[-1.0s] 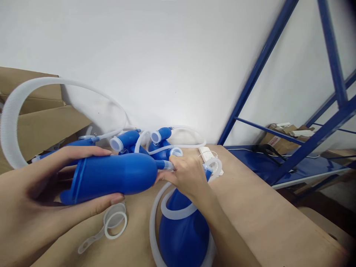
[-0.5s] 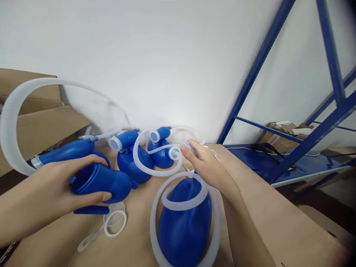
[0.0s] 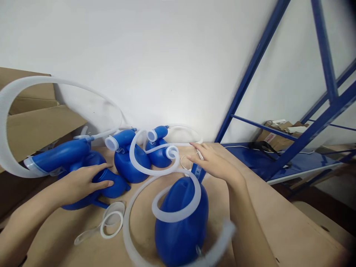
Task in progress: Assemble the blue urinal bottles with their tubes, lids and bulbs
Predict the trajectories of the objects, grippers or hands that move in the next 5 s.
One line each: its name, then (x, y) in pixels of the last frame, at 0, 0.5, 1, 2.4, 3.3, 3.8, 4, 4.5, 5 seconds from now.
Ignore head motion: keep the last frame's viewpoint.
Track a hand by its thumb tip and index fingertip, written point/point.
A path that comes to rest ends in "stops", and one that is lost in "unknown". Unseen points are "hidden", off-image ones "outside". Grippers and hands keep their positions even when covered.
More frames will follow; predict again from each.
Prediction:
small blue bulb with handle: (110, 185) (124, 187) (121, 187) stops
blue urinal bottle: (182, 220) (182, 220) (182, 214) (177, 213) (174, 215) (174, 216) (175, 215) (185, 216) (183, 220)
white corrugated tube: (161, 208) (161, 208) (161, 208) (163, 177) (161, 177) (156, 181) (157, 180) (150, 185) (154, 180)
translucent lid with spout: (196, 169) (192, 169) (189, 169) (222, 191) (207, 187) (199, 182) (201, 182) (198, 176) (218, 186)
left hand: (111, 172)/(111, 166) (134, 177)/(132, 175) (180, 243)/(190, 195) (166, 245)/(180, 187) (166, 245)/(178, 185) (165, 244)/(179, 186) (165, 245)/(179, 187) (183, 221)/(186, 186) (164, 203)/(182, 183)
right hand: (186, 155)/(187, 145) (188, 165)/(191, 172) (182, 158)/(190, 175) (197, 164)/(201, 168) (183, 157)/(194, 167) (182, 155)/(195, 165) (182, 156)/(193, 166) (193, 165)/(189, 166) (209, 192)/(202, 171)

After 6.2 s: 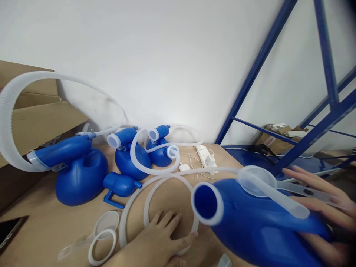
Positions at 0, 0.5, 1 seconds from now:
blue urinal bottle: (264, 226) (209, 216) (167, 208)
white corrugated tube: (149, 200) (136, 210) (123, 220)
translucent lid with spout: (259, 182) (228, 179) (203, 177)
white plastic ring: (207, 204) (176, 196) (147, 189)

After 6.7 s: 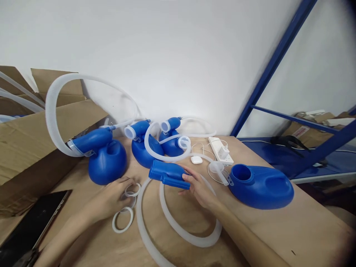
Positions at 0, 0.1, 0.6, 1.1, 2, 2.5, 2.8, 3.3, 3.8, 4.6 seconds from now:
small blue bulb with handle: (169, 175) (170, 176) (173, 180) (174, 186) (174, 191) (173, 199) (173, 197) (147, 176) (131, 169) (131, 171)
blue urinal bottle: (261, 187) (261, 187) (261, 187) (261, 187) (261, 187) (261, 187) (261, 187) (261, 187) (254, 186) (224, 181)
white plastic ring: (132, 190) (133, 189) (152, 180) (153, 187) (158, 195) (160, 201) (161, 201) (128, 180) (121, 179) (122, 184)
left hand: (131, 197)/(136, 189) (133, 195)/(136, 190) (151, 186)/(153, 165) (156, 196)/(155, 174) (161, 210)/(161, 178) (159, 219)/(162, 181) (158, 213)/(162, 184) (135, 183)/(134, 170) (128, 175)/(128, 168) (123, 224)/(136, 215)
right hand: (179, 173)/(174, 166) (182, 173)/(174, 168) (182, 178)/(174, 171) (181, 186)/(173, 172) (177, 186)/(174, 180) (177, 181)/(168, 195) (178, 182)/(170, 192) (177, 185)/(172, 172) (245, 182)/(246, 167) (196, 187)/(187, 170)

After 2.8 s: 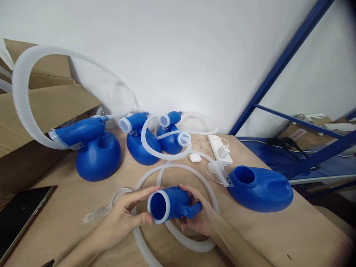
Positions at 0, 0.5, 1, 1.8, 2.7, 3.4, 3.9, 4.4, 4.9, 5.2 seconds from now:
small blue bulb with handle: (174, 203) (143, 177) (126, 166) (126, 169) stops
blue urinal bottle: (261, 189) (261, 189) (256, 190) (232, 188) (196, 191) (191, 194) (185, 201) (183, 201) (181, 200) (181, 204)
white plastic ring: (159, 206) (121, 181) (113, 177) (115, 184) stops
white plastic ring: (115, 221) (115, 221) (115, 221) (119, 221) (156, 193) (153, 196) (144, 202) (145, 205) (143, 205) (139, 207)
left hand: (154, 219)/(160, 185) (130, 183)/(129, 168) (122, 172)/(122, 164) (115, 226)/(130, 216) (157, 196)/(161, 180) (156, 207)/(161, 183) (162, 196)/(162, 191) (152, 165)/(166, 181) (159, 182)/(176, 176) (146, 173)/(156, 172)
right hand: (177, 183)/(168, 192) (177, 187)/(171, 171) (248, 185)/(249, 169) (199, 192)/(191, 172) (176, 199)/(175, 167) (196, 187)/(188, 173) (189, 188)/(182, 175) (186, 193)/(179, 178) (185, 194)/(178, 177) (186, 196)/(179, 179)

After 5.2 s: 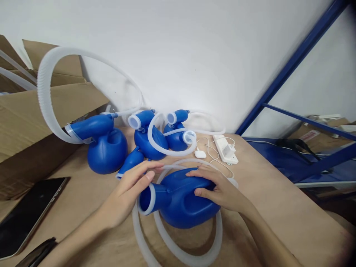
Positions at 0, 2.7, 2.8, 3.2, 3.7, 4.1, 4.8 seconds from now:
small blue bulb with handle: (132, 162) hidden hidden (140, 206) (157, 210) (171, 208) (170, 222)
blue urinal bottle: (186, 199) (201, 189) (209, 184) stops
translucent lid with strap: hidden hidden hidden (124, 198) (136, 189) (153, 178) (152, 201)
white plastic ring: (121, 177) hidden hidden (146, 180) (147, 185) (148, 192) (151, 205)
white plastic ring: (146, 199) (164, 168) (165, 163) stops
right hand: (191, 192)/(184, 175) (200, 187)/(191, 180) (181, 219)/(168, 207) (148, 224)/(137, 192) (150, 254)/(165, 193) (180, 234)/(167, 180) (181, 198)/(154, 202)

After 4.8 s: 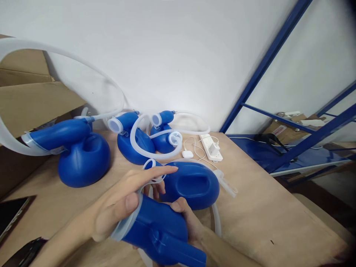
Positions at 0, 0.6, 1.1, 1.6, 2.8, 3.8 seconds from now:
small blue bulb with handle: (156, 231) (166, 217) (163, 202) (171, 210) (161, 211) (150, 204)
translucent lid with strap: (127, 218) (136, 196) (142, 195) (149, 194) (131, 218) (124, 218)
left hand: (142, 197)/(171, 170) (158, 191)/(160, 151) (149, 163)/(154, 176) (155, 193)/(165, 167) (141, 204)/(159, 183) (132, 208)/(153, 178)
right hand: (166, 204)/(138, 212) (171, 187)/(149, 194) (150, 231)/(162, 176) (161, 242)/(158, 185) (183, 196)/(167, 176) (154, 175)/(150, 177)

